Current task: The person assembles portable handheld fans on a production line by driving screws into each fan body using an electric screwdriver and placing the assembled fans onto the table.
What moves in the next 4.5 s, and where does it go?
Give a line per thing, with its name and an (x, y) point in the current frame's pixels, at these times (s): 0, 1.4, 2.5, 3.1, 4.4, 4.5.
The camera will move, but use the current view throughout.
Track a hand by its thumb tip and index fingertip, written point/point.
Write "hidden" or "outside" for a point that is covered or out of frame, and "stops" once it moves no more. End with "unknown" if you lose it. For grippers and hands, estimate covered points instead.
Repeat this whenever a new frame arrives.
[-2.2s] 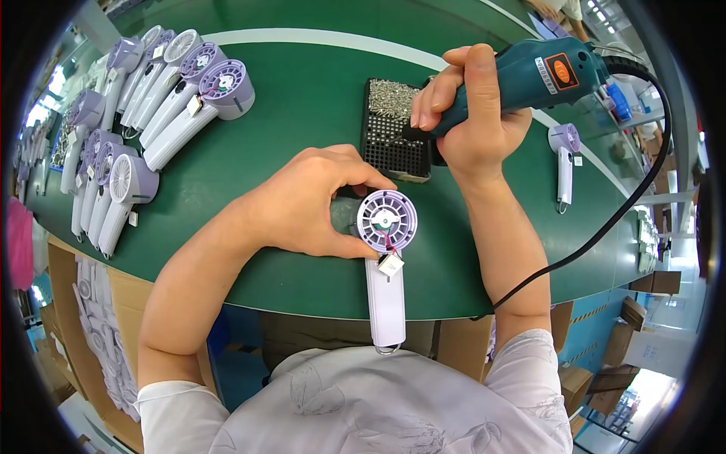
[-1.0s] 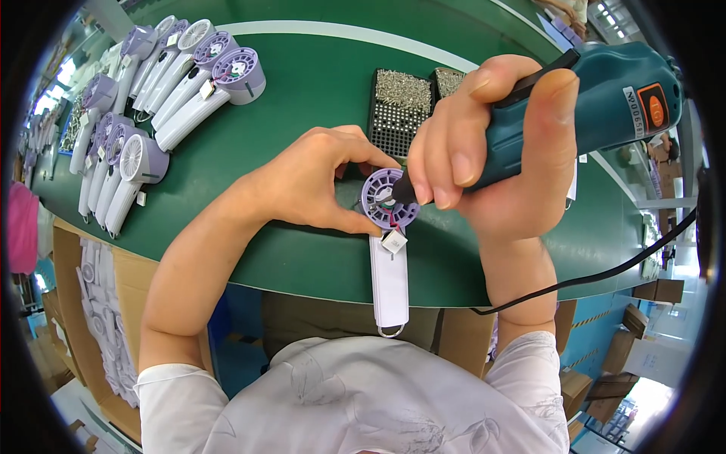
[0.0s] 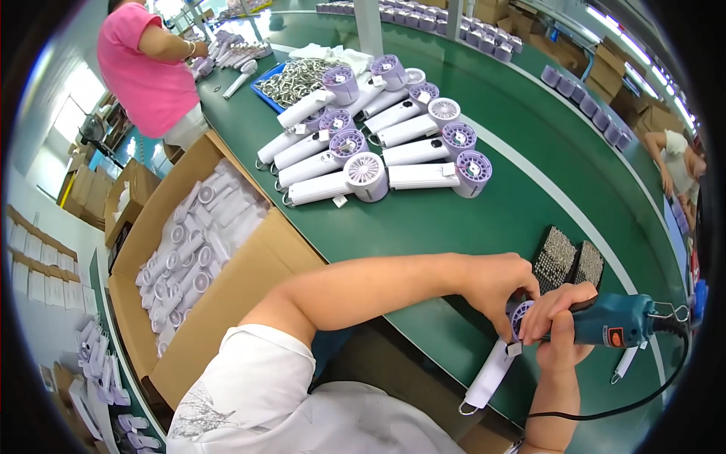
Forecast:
teal electric screwdriver: (599, 320) (651, 299) (654, 320) (635, 351) (617, 290) (617, 289)
right hand: (560, 315)/(561, 306) (643, 274)/(634, 270) (658, 292)/(651, 284) (646, 347)/(631, 317) (591, 272)/(590, 276) (590, 274)/(590, 277)

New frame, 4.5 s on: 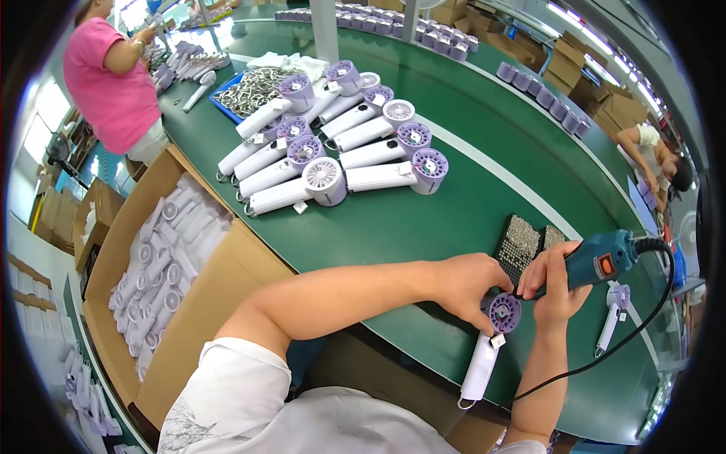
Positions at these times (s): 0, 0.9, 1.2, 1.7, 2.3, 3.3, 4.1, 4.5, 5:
teal electric screwdriver: (584, 263) (617, 256) (604, 247) (599, 244) (619, 262) (589, 280) (585, 281) (571, 291) (473, 329)
white and purple handheld fan: (489, 343) (493, 336) (491, 333) (491, 333) (487, 327) (484, 328) (480, 332) (479, 327) (500, 326)
left hand: (487, 332)/(504, 293) (478, 323)/(501, 289) (477, 322)/(500, 287) (477, 322)/(500, 287) (472, 314)/(492, 275) (478, 316)/(494, 280) (477, 315)/(489, 280) (471, 304)/(483, 271) (476, 304)/(484, 269)
right hand: (555, 252)/(555, 255) (604, 231)/(594, 226) (591, 223)/(579, 222) (580, 221)/(572, 222) (610, 237)/(597, 234) (555, 274)/(555, 274) (548, 278)/(551, 279) (520, 318)/(537, 289) (474, 352)/(497, 339)

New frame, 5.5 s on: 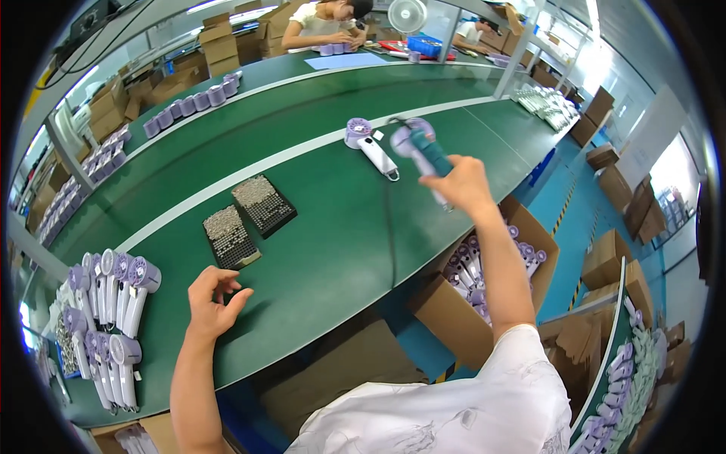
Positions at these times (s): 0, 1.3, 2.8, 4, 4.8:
teal electric screwdriver: (434, 159) (350, 143) (257, 245) (251, 151) (239, 166)
white and purple handheld fan: (427, 162) hidden (387, 150) stops
white and purple handheld fan: (126, 369) (127, 379) (187, 264) (192, 256) (203, 267)
left hand: (245, 292)/(231, 277) (148, 352)/(134, 348) (201, 273)/(191, 265) (198, 257)/(205, 262) (207, 265)/(216, 273)
right hand: (420, 181)/(438, 174) (328, 152)/(317, 150) (253, 302)/(245, 273) (222, 155)/(227, 172) (220, 165)/(216, 174)

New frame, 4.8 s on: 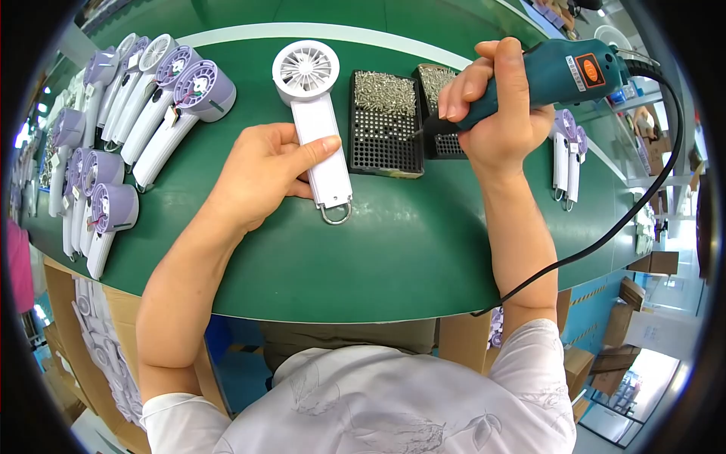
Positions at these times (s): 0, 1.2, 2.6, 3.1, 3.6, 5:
teal electric screwdriver: (533, 82) (557, 112) (488, 202) (498, 199) (525, 144) (421, 160)
white and purple handheld fan: (316, 127) (319, 128) (338, 113) (347, 113) (299, 179) (357, 265)
left hand: (336, 138)/(330, 148) (341, 137)/(333, 151) (360, 141)/(340, 155) (367, 141)/(341, 149) (313, 221)/(272, 211) (348, 244)/(372, 169)
right hand: (509, 49)/(479, 46) (579, 78)/(527, 50) (419, 197)/(410, 170) (393, 188)/(399, 169) (481, 130)/(466, 130) (383, 191)/(400, 192)

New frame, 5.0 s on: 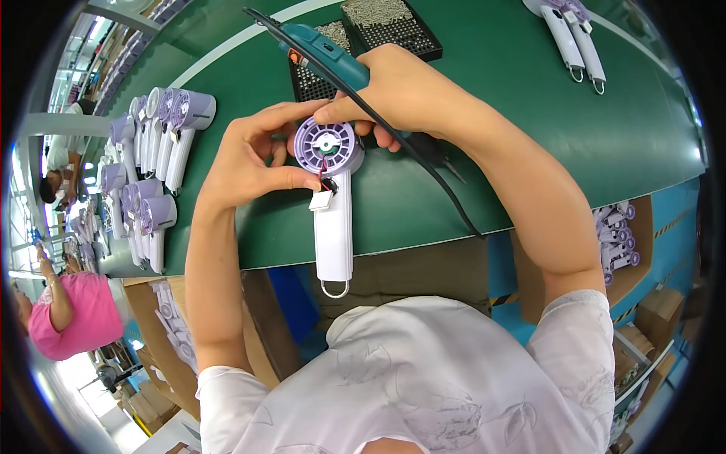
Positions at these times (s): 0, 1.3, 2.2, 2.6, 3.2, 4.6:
teal electric screwdriver: (354, 79) outside outside outside outside outside
white and purple handheld fan: (331, 199) (347, 185) stops
left hand: (317, 181)/(320, 109) (341, 183)/(325, 113) (343, 180)/(326, 112) (343, 179)/(328, 112) (339, 180)/(326, 119) (331, 176)/(316, 117)
right hand: (321, 121)/(355, 117) outside outside outside outside/(188, 43) (203, 116)/(212, 101)

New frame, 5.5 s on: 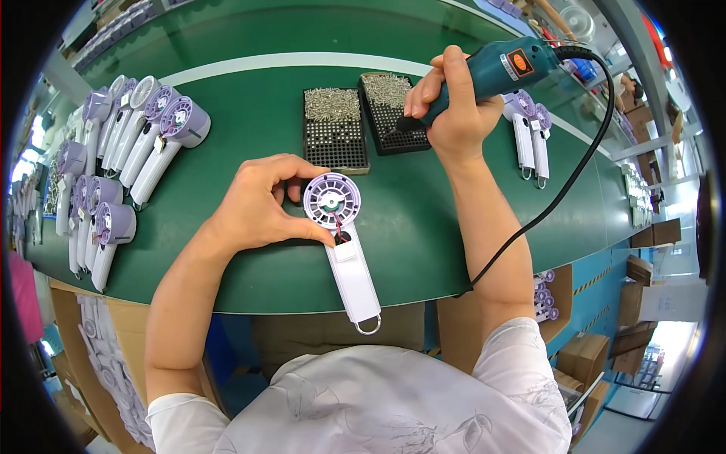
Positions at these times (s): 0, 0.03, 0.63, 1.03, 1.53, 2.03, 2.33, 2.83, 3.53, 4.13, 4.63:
teal electric screwdriver: (485, 77) (485, 77) (487, 80) (471, 81) (523, 97) (489, 132) (475, 130) (383, 71) (449, 48) (430, 49) (412, 56)
left hand: (333, 241)/(324, 178) (333, 241)/(325, 178) (344, 239)/(340, 175) (347, 239)/(342, 175) (337, 237)/(333, 177) (344, 236)/(338, 177) (344, 238)/(338, 177) (344, 241)/(329, 177) stops
right hand: (448, 52)/(436, 61) (448, 52)/(435, 61) (449, 61)/(448, 67) (443, 63)/(435, 65) (533, 58)/(492, 48) (487, 98)/(430, 87) (439, 99)/(408, 95) (308, 100)/(315, 112) (413, 26)/(397, 33) (390, 35)/(372, 46) (355, 51)/(355, 64)

